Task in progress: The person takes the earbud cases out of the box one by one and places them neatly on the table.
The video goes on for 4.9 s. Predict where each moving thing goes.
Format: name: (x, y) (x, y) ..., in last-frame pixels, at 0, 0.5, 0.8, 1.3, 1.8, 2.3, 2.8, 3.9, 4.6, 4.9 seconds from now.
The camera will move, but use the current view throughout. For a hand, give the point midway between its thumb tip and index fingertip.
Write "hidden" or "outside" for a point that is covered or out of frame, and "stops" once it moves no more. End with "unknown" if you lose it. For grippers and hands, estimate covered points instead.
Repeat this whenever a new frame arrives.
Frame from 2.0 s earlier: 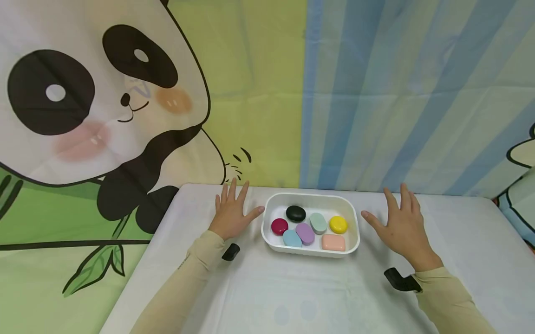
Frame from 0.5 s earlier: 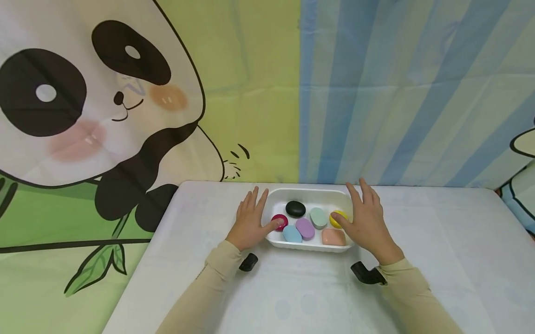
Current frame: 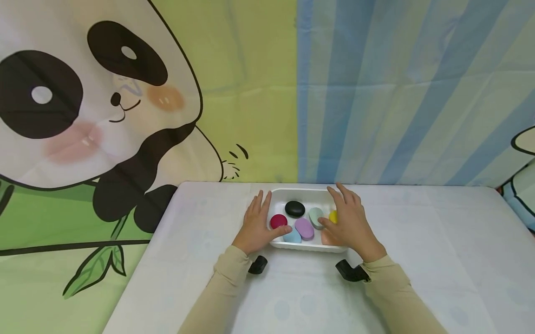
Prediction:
mint green earbud case: (317, 217) (317, 217) (317, 217) (315, 217) (315, 217) (317, 213) (321, 210) (347, 199) (364, 198) (367, 198)
right hand: (323, 205) (312, 210) (312, 213) (314, 217) (313, 217) (313, 214) (317, 210) (342, 199) (359, 196) (363, 197)

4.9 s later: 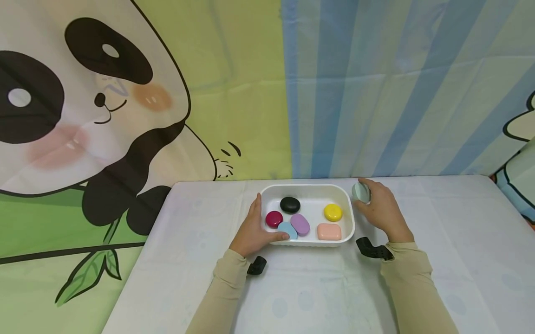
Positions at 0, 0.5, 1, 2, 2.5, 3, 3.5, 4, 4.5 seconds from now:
right hand: (358, 191) (361, 195) (364, 200) (357, 190) (342, 193) (319, 200) (305, 211) (296, 220) (292, 224)

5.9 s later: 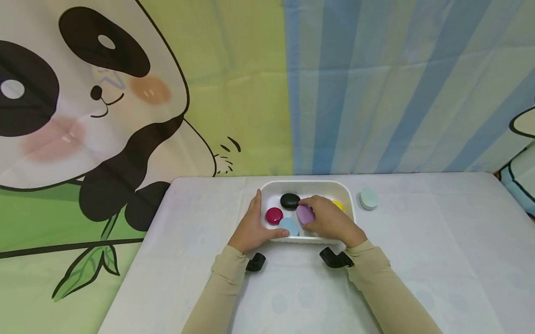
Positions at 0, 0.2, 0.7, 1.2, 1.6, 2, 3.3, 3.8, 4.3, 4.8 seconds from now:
purple earbud case: (305, 214) (307, 213) (315, 207) (327, 204) (338, 200) (350, 196) (382, 192) (386, 194) stops
right hand: (301, 215) (302, 214) (310, 208) (323, 203) (333, 200) (347, 195) (380, 189) (386, 192) stops

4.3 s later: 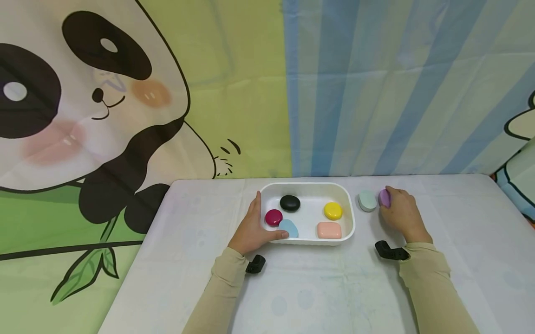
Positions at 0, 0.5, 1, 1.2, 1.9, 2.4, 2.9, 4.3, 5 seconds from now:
right hand: (386, 196) (384, 192) (373, 189) (360, 189) (319, 198) (299, 210) (286, 220) (280, 229) (287, 223)

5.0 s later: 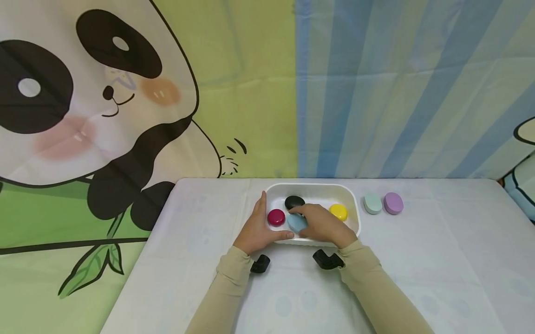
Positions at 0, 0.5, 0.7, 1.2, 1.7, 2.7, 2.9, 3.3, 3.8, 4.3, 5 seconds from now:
light blue earbud case: (297, 222) (307, 215) (314, 213) (328, 207) (350, 200) (390, 190) (397, 190) (406, 191) (414, 193) (413, 198) (413, 198)
right hand: (292, 223) (303, 215) (309, 212) (324, 205) (345, 199) (387, 188) (394, 187) (404, 188) (415, 190) stops

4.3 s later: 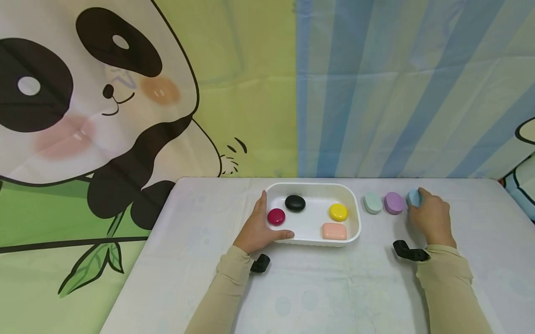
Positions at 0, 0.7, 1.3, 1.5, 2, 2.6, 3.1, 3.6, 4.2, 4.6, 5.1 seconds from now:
right hand: (418, 195) (416, 192) (396, 188) (381, 187) (349, 186) (315, 194) (299, 199) (290, 204) (287, 206) (291, 207) (294, 209)

